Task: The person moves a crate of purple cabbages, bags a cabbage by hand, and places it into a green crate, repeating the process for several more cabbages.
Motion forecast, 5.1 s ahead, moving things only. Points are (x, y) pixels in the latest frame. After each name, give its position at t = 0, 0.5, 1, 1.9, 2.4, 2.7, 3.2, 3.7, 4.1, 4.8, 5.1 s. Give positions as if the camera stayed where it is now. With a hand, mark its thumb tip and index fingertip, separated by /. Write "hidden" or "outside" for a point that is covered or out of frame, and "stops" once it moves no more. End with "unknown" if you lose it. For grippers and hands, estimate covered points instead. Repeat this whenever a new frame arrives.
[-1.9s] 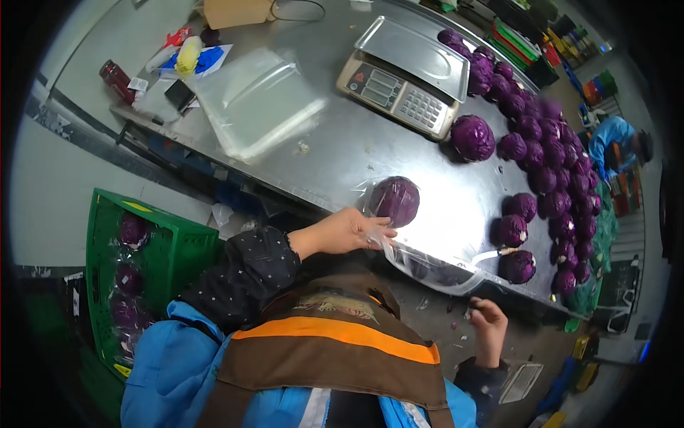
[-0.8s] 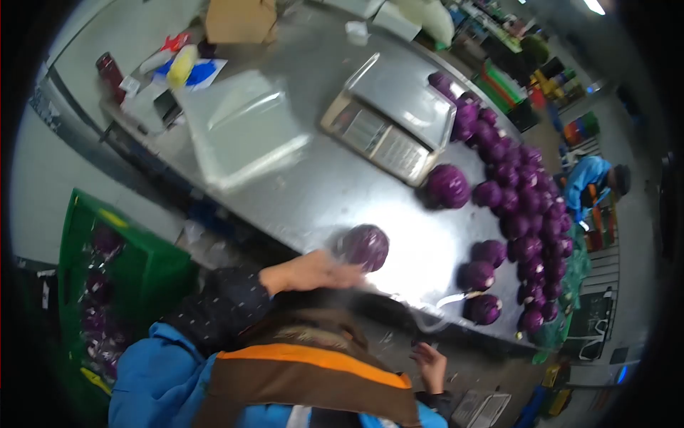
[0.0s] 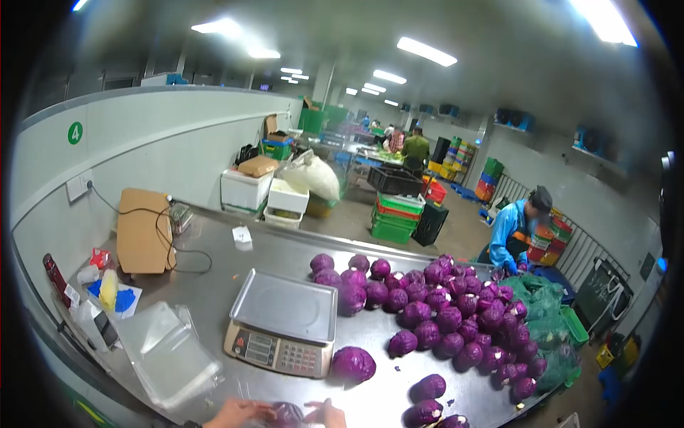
purple cabbage: (285, 415) (281, 424) outside outside outside (280, 420) (130, 404) hidden hidden hidden hidden
clear plastic bag: (277, 411) (271, 421) outside outside outside (276, 418) (111, 396) hidden hidden hidden hidden

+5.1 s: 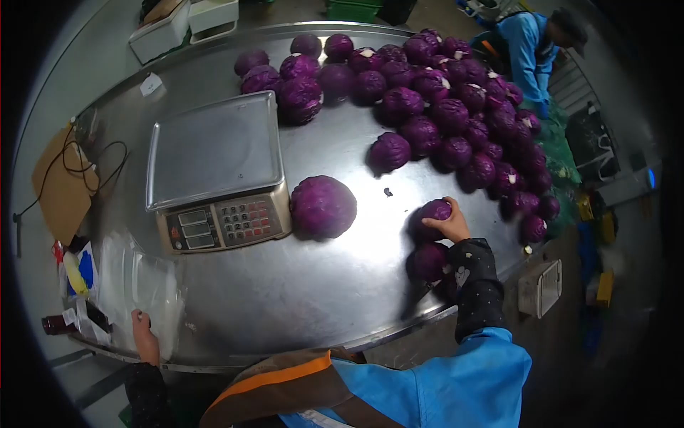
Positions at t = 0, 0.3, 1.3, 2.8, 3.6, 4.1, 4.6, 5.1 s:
purple cabbage: (434, 217) (412, 233) (268, 316) stops
purple cabbage: (431, 262) (431, 262) hidden (430, 252) (274, 369) (252, 375) (249, 390) (249, 390)
clear plastic bag: (144, 294) (141, 293) (154, 345) (260, 375) (249, 384) (255, 377) (262, 400) (257, 391)
left hand: (145, 326)/(146, 316) (147, 339)/(145, 319) (153, 373)/(133, 338) (247, 390)/(241, 320) (299, 420)/(305, 396) (295, 424)/(299, 424) outside (257, 416)/(260, 410)
right hand: (427, 221)/(444, 197) (419, 235)/(397, 209) (252, 107)/(271, 87) (422, 262)/(433, 231) (283, 380)/(287, 351) (249, 385)/(265, 358) outside (422, 368)/(420, 357)

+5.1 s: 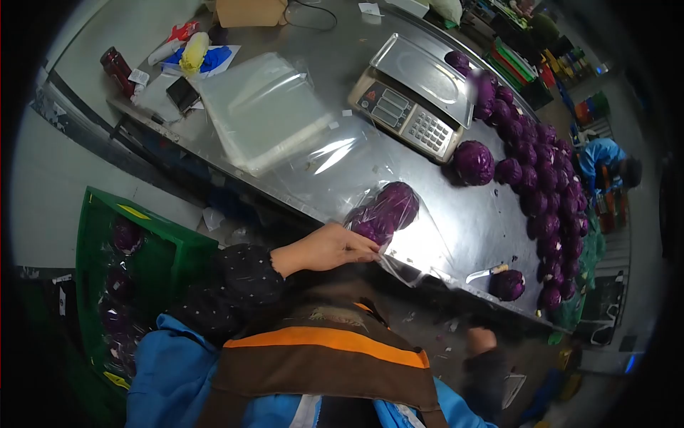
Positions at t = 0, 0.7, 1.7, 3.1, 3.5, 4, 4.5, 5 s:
purple cabbage: (397, 204) (397, 204) (117, 256) hidden hidden hidden hidden hidden
purple cabbage: (370, 227) (370, 227) (89, 294) hidden hidden hidden hidden hidden
clear plastic bag: (393, 230) (381, 219) (96, 273) hidden hidden hidden hidden hidden
small purple cabbage: (509, 171) (509, 171) (509, 171) (509, 171) (510, 169) (503, 202) stops
purple cabbage: (548, 171) (548, 171) (548, 171) (548, 171) (548, 171) (548, 171) (546, 178) (449, 97)
clear plastic bag: hidden hidden hidden (340, 156) (351, 159) (377, 171) (392, 160) (393, 161)
left hand: (369, 258)/(376, 253) (350, 214)/(329, 202) (70, 284)/(76, 280) (349, 200)/(354, 188) (366, 210)/(370, 195) (371, 205)/(378, 195) (379, 181)/(385, 173) (353, 150)/(365, 132)
right hand: (470, 325)/(474, 313) (422, 209)/(428, 210) (104, 273)/(99, 234) (513, 184)/(515, 183) (501, 165)/(521, 172) (510, 199)/(525, 193) (543, 174)/(556, 173) (466, 105)/(473, 76)

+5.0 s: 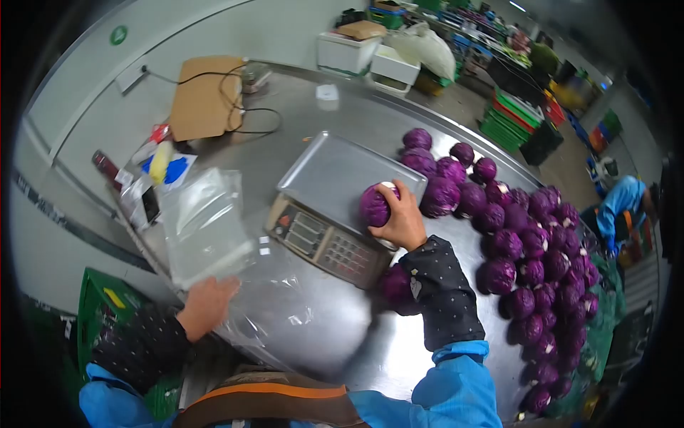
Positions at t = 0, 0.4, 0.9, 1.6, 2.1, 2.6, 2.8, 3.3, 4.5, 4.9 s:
purple cabbage: (381, 205) (391, 218) (329, 330) (343, 333) (343, 333) (343, 333) (343, 333) (343, 333) (300, 309) (136, 344)
clear plastic bag: (267, 310) (237, 308) (248, 303) (268, 389) (252, 422) (252, 424) (252, 420) (278, 408) (237, 331) (98, 346)
left hand: (221, 303)/(234, 286) (194, 297)/(202, 271) (248, 331)/(255, 307) (275, 414)/(311, 413) outside outside outside (257, 407)/(270, 409) (224, 359)/(207, 309) (93, 347)/(99, 341)
right hand: (378, 228)/(385, 186) (393, 191)/(412, 178) (318, 317)/(297, 300) (326, 419)/(350, 408) outside outside outside outside (252, 356)/(261, 319) (96, 346)/(116, 348)

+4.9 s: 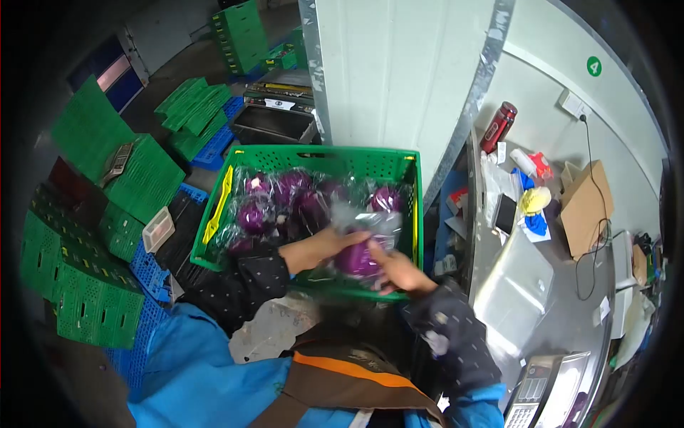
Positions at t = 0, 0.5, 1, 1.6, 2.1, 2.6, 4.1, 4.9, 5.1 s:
clear plastic bag: hidden hidden hidden (483, 395) (496, 404) (496, 420) outside outside outside
left hand: (368, 241)/(367, 233) (372, 238)/(367, 233) (474, 394)/(476, 391) (467, 402)/(470, 404) (484, 398)/(497, 397) outside outside outside/(487, 426) outside
right hand: (373, 246)/(375, 266) (321, 268)/(322, 269) (450, 418)/(457, 405) outside outside outside outside outside outside

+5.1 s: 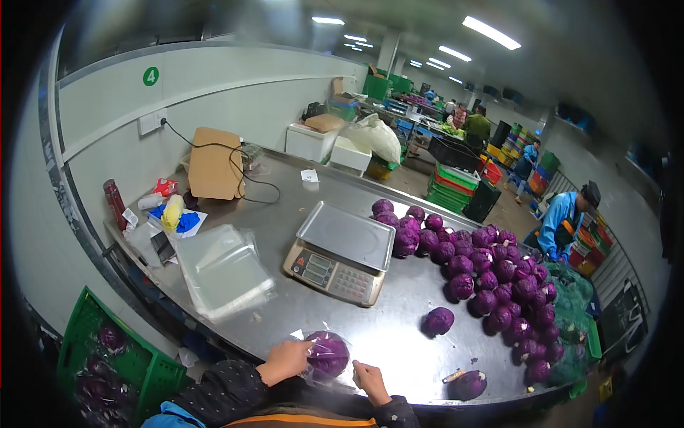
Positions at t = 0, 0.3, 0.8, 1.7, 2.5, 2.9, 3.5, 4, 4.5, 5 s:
large purple cabbage: (326, 354) (326, 354) (326, 354) (326, 354) (326, 354) (317, 349) (324, 349) (132, 324) (111, 353) hidden
clear plastic bag: (325, 361) (337, 345) (328, 347) (310, 375) (319, 362) (316, 352) (327, 356) (135, 316) (112, 353) hidden
left hand: (308, 356)/(311, 347) (317, 318)/(324, 319) (304, 333)/(310, 325) (275, 414)/(276, 405) (288, 378)/(294, 379) (274, 336)/(273, 354) (316, 362)/(311, 329) (134, 338)/(112, 309) (121, 363)/(114, 368) (184, 278)/(186, 277)
right hand: (354, 362)/(354, 375) (382, 342)/(384, 358) (374, 354)/(378, 371) (279, 415)/(284, 410) (335, 383)/(333, 363) (347, 339)/(340, 351) (333, 343)/(324, 341) (157, 337)/(152, 297) (112, 355)/(114, 350) (157, 381)/(150, 371)

